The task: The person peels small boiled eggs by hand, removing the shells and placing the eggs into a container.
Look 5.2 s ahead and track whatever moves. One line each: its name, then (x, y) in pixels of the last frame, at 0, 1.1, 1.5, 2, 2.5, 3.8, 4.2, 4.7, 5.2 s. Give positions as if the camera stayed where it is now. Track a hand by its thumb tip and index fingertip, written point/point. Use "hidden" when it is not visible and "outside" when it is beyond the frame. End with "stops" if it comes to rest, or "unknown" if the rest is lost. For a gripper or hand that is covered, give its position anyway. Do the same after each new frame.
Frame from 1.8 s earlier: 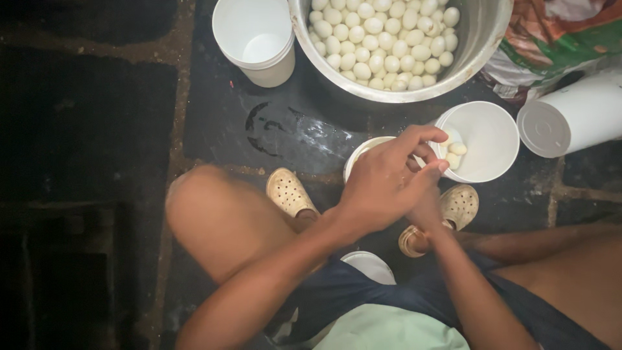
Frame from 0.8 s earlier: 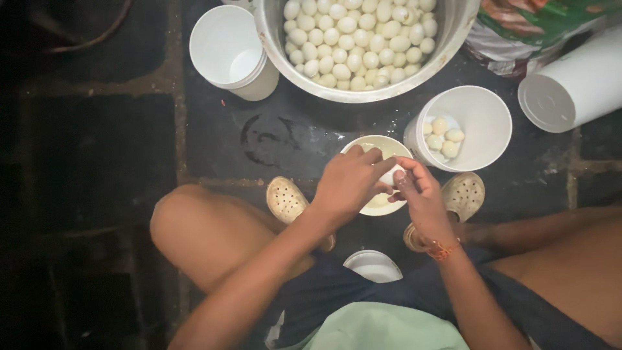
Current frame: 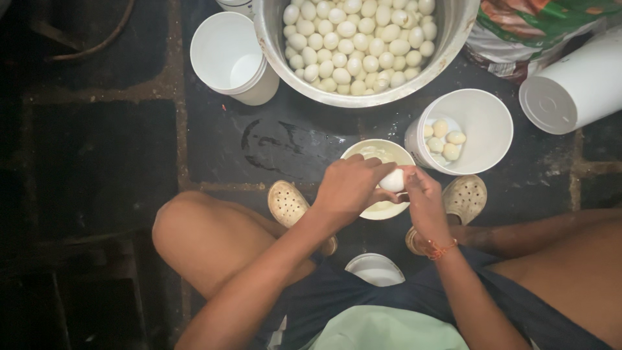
small boiled egg: (392, 180) (382, 172) (385, 170) (387, 171) (387, 169) (384, 170) (386, 172) stops
left hand: (398, 201)/(393, 167) (391, 188)/(387, 157) (394, 192)/(382, 156) (395, 191)/(390, 154) (393, 185)/(388, 154) (395, 182)/(390, 153) (394, 190)/(389, 156) stops
right hand: (408, 171)/(392, 168) (389, 181)/(393, 162) (396, 176)/(395, 162) (395, 178)/(398, 165) (400, 176)/(401, 164) (396, 174)/(392, 162) (402, 172)/(394, 172) (402, 171)/(397, 163) (393, 173)/(393, 163)

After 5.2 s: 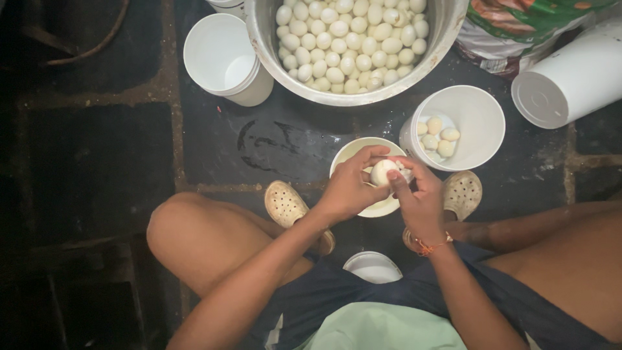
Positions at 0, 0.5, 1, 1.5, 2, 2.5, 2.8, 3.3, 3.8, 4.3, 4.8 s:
small boiled egg: (385, 173) (383, 171) (380, 156) (383, 163) (383, 168) (382, 167) (383, 167) (379, 160) (370, 145) (371, 157) (380, 166)
left hand: (389, 188)/(385, 152) (390, 186)/(386, 160) (389, 173)/(380, 141) (391, 180)/(381, 151) (392, 185)/(378, 156) (393, 183)/(393, 152) (392, 184)/(390, 147) (387, 176)/(382, 148) (376, 150)/(371, 140) (376, 171)/(378, 144) (383, 178)/(389, 151)
right hand: (392, 171)/(392, 160) (399, 168)/(397, 161) (386, 177)/(384, 167) (402, 167)/(395, 162) (396, 170)/(392, 160) (388, 173)/(392, 161) (395, 169)/(397, 158) (411, 161)/(407, 158) (399, 167)/(395, 164) (390, 172)/(389, 162) (387, 176)/(396, 162)

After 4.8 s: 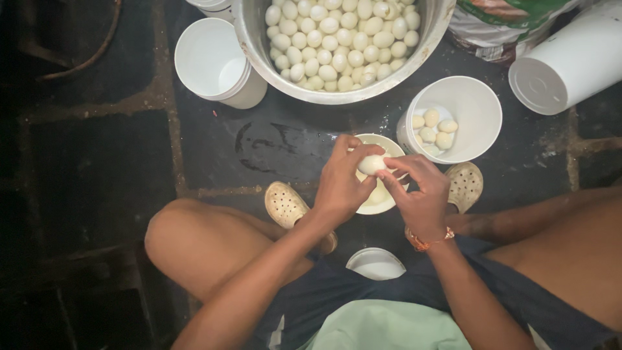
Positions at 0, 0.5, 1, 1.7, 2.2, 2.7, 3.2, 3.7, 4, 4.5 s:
small boiled egg: (371, 164) (374, 164) (373, 169) (373, 166) (372, 165) (373, 168) (374, 169) (373, 168) (375, 184) (372, 155)
left hand: (375, 175)/(380, 148) (377, 175)/(380, 148) (379, 177)/(380, 156) (381, 176)/(376, 154) (379, 176)/(374, 152) (377, 177)/(377, 154) (376, 178)/(379, 157) (382, 180)/(381, 155) (388, 187)/(389, 161) (354, 163)/(350, 137)
right hand: (378, 173)/(387, 159) (395, 163)/(396, 158) (381, 170)/(386, 163) (382, 172)/(387, 164) (396, 166)/(395, 166) (381, 172)/(385, 163) (383, 170)/(386, 163) (393, 162)/(385, 160) (401, 156)/(385, 155) (362, 196)/(363, 173)

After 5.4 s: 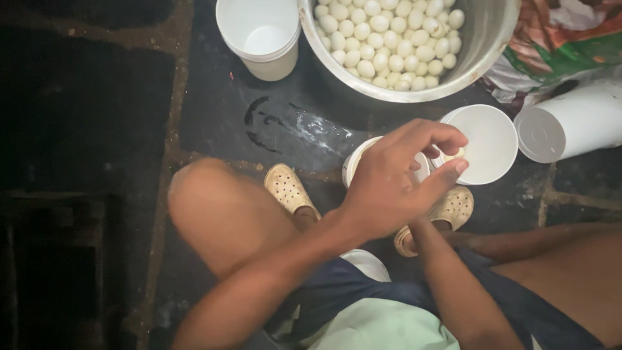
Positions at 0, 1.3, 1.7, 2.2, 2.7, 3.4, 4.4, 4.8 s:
small boiled egg: hidden hidden hidden hidden (421, 174) (413, 167) (419, 160) (419, 160)
left hand: (462, 169)/(456, 145) (465, 171)/(463, 151) (450, 167)/(446, 148) (459, 172)/(457, 151) (436, 181)/(431, 154) (413, 173)/(409, 152) (423, 176)/(420, 150) (428, 176)/(419, 151)
right hand: (422, 169)/(393, 154) (372, 177)/(369, 159) (380, 165)/(380, 149) (397, 186)/(411, 158) (402, 183)/(414, 159) (410, 179)/(418, 154) (413, 168)/(423, 147) (418, 166)/(423, 147)

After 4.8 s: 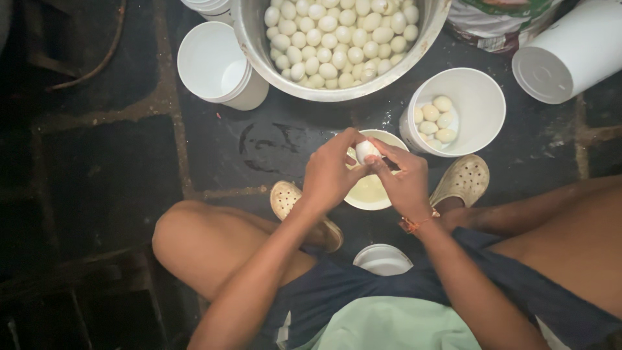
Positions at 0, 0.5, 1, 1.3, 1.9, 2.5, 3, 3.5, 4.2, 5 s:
small boiled egg: (367, 152) (369, 149) (362, 150) (370, 150) (367, 152) (371, 149) (370, 152) (374, 146) (371, 145) (356, 144)
left hand: (378, 166)/(364, 144) (368, 165)/(372, 132) (369, 164)/(369, 134) (374, 169)/(367, 132) (379, 171)/(367, 137) (373, 166)/(367, 132) (380, 171)/(365, 131) (379, 161)/(359, 139) (377, 161)/(369, 138) (365, 157)/(359, 131)
right hand: (368, 158)/(372, 138) (378, 152)/(378, 143) (373, 156)/(372, 141) (383, 149)/(376, 141) (382, 148)/(372, 141) (385, 148)/(376, 141) (384, 147)/(374, 141) (383, 149)/(383, 137) (379, 157)/(387, 144) (382, 155)/(379, 144)

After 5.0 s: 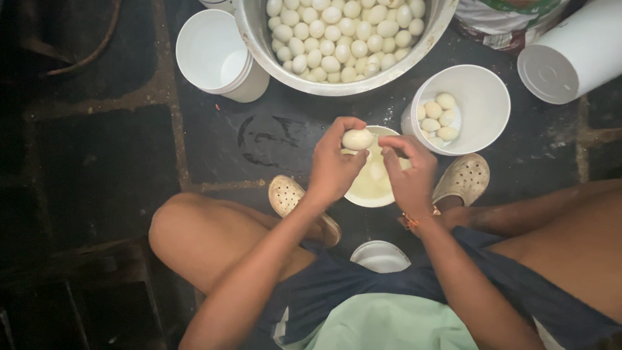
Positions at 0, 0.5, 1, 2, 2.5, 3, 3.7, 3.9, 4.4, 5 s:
small boiled egg: (358, 139) (366, 148) (361, 149) (438, 115) (470, 101) hidden hidden hidden hidden hidden
right hand: (384, 151)/(381, 140) (386, 146)/(388, 145) (367, 181)/(372, 176) (364, 157)/(362, 149) (484, 104)/(455, 99) (378, 154)/(376, 141) (395, 144)/(385, 135) (377, 161)/(380, 138) (369, 158)/(371, 142) (385, 128)/(376, 121)

